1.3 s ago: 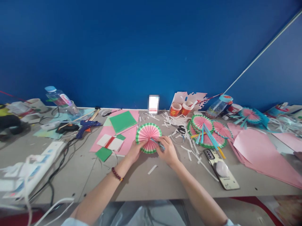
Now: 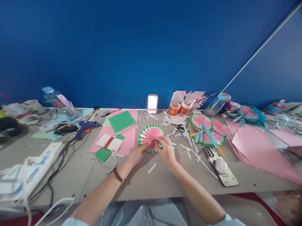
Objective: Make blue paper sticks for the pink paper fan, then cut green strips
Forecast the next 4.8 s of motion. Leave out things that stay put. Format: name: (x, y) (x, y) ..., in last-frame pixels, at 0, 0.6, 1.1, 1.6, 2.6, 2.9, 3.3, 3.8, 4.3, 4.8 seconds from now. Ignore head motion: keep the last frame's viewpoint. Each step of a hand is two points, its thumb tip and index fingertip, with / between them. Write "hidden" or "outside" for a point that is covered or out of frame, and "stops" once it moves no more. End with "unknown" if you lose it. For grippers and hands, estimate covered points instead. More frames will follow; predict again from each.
pink and green paper fan with blue handle: (151, 137) (151, 137) (152, 138) (152, 138) (149, 138) (146, 136) (140, 132) stops
left hand: (151, 143)/(151, 138) (151, 143)/(151, 137) (151, 144)/(150, 138) (151, 143)/(150, 138) (148, 139)/(150, 137) (145, 137)/(147, 134) (138, 133)/(138, 131) (138, 134)/(139, 131) (141, 137)/(142, 132) (139, 135)/(139, 131)

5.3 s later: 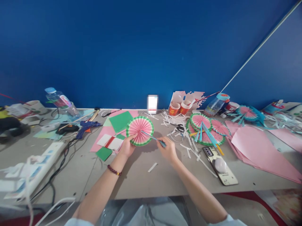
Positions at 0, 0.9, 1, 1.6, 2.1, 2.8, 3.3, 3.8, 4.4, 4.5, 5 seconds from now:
pink and green paper fan with blue handle: (140, 131) (141, 128) (140, 127) (134, 124) (141, 127) (169, 120) (202, 121) stops
left hand: (137, 134)/(137, 130) (147, 138)/(149, 134) (145, 137)/(148, 133) (140, 133)/(142, 128) (145, 137)/(148, 131) (148, 140)/(152, 135) (149, 141)/(154, 139) (153, 145)/(152, 150) (150, 148)/(152, 150) stops
right hand: (158, 141)/(156, 140) (155, 143)/(152, 142) (153, 144)/(151, 141) (157, 143)/(154, 138) (153, 144)/(156, 144) (186, 136)/(184, 135) (211, 136)/(213, 136) (198, 130)/(197, 133) (136, 126)/(132, 125) (137, 125)/(132, 124) (138, 124)/(136, 125)

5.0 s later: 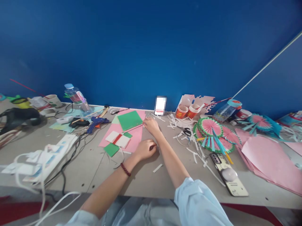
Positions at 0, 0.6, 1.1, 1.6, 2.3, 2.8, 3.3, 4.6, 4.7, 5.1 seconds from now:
left hand: (156, 147)/(156, 150) (155, 146)/(156, 149) (146, 136)/(147, 136) (138, 124)/(138, 125) (139, 126)/(138, 128) (139, 126)/(139, 127) (138, 126)/(138, 127) (136, 126)/(137, 125) stops

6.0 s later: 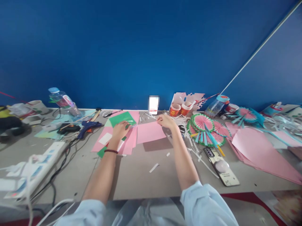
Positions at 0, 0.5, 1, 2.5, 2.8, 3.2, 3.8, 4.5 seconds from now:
pink square paper sheet: (151, 132) (151, 139) stops
curved white paper strip: hidden hidden hidden (126, 172) (139, 164) (135, 157) (137, 160) (137, 160)
left hand: (130, 126)/(130, 125) (130, 125)/(131, 124) (134, 126)/(135, 127) (109, 123)/(114, 125) (138, 155)/(143, 148) (129, 151)/(131, 153) (108, 126)/(107, 124) (107, 128)/(108, 125)
right hand: (159, 122)/(157, 122) (155, 135)/(150, 129) (168, 166)/(162, 159) (127, 171)/(124, 169) (141, 161)/(141, 155) (144, 161)/(145, 157) (144, 162)/(142, 162) (143, 164)/(140, 165)

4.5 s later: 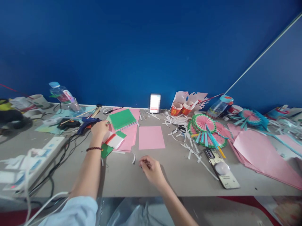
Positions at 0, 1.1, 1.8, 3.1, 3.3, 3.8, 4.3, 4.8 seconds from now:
light green paper sheet: (109, 119) (111, 119) (130, 111) (149, 132) (150, 133) (149, 132) (146, 130) (147, 127)
black-handled scissors: (180, 129) (180, 129) (180, 129) (179, 127) (180, 126) (184, 122) (182, 121) (172, 131)
left hand: (107, 125)/(108, 122) (109, 120)/(107, 121) (125, 110)/(122, 110) (145, 131)/(144, 129) stops
right hand: (142, 163)/(139, 163) (142, 164)/(138, 165) (149, 162)/(144, 156) (184, 128)/(181, 127) (184, 130)/(183, 127) (185, 124)/(186, 122) (184, 124)/(184, 126) (167, 135)/(167, 136)

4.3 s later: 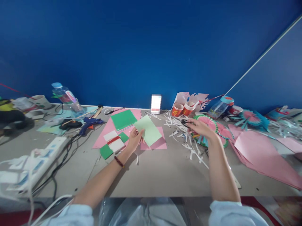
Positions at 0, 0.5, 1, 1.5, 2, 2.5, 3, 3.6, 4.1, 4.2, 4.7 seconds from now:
light green paper sheet: (148, 131) (149, 128) (152, 132) (145, 126) (141, 123) (142, 124) stops
black-handled scissors: (183, 122) (174, 132) (169, 136) (166, 141) (162, 144) (161, 143) (161, 143) stops
left hand: (146, 129)/(144, 128) (146, 131)/(144, 129) (150, 134)/(149, 135) (147, 132)/(145, 131) (143, 129)/(142, 130) (144, 129)/(143, 129) stops
right hand: (185, 124)/(186, 126) (168, 135)/(169, 136) (162, 142)/(164, 141) (159, 145)/(161, 146) (158, 147)/(160, 148) (158, 148)/(162, 151) (158, 147)/(162, 151) (158, 147)/(162, 151) (159, 144)/(162, 151) stops

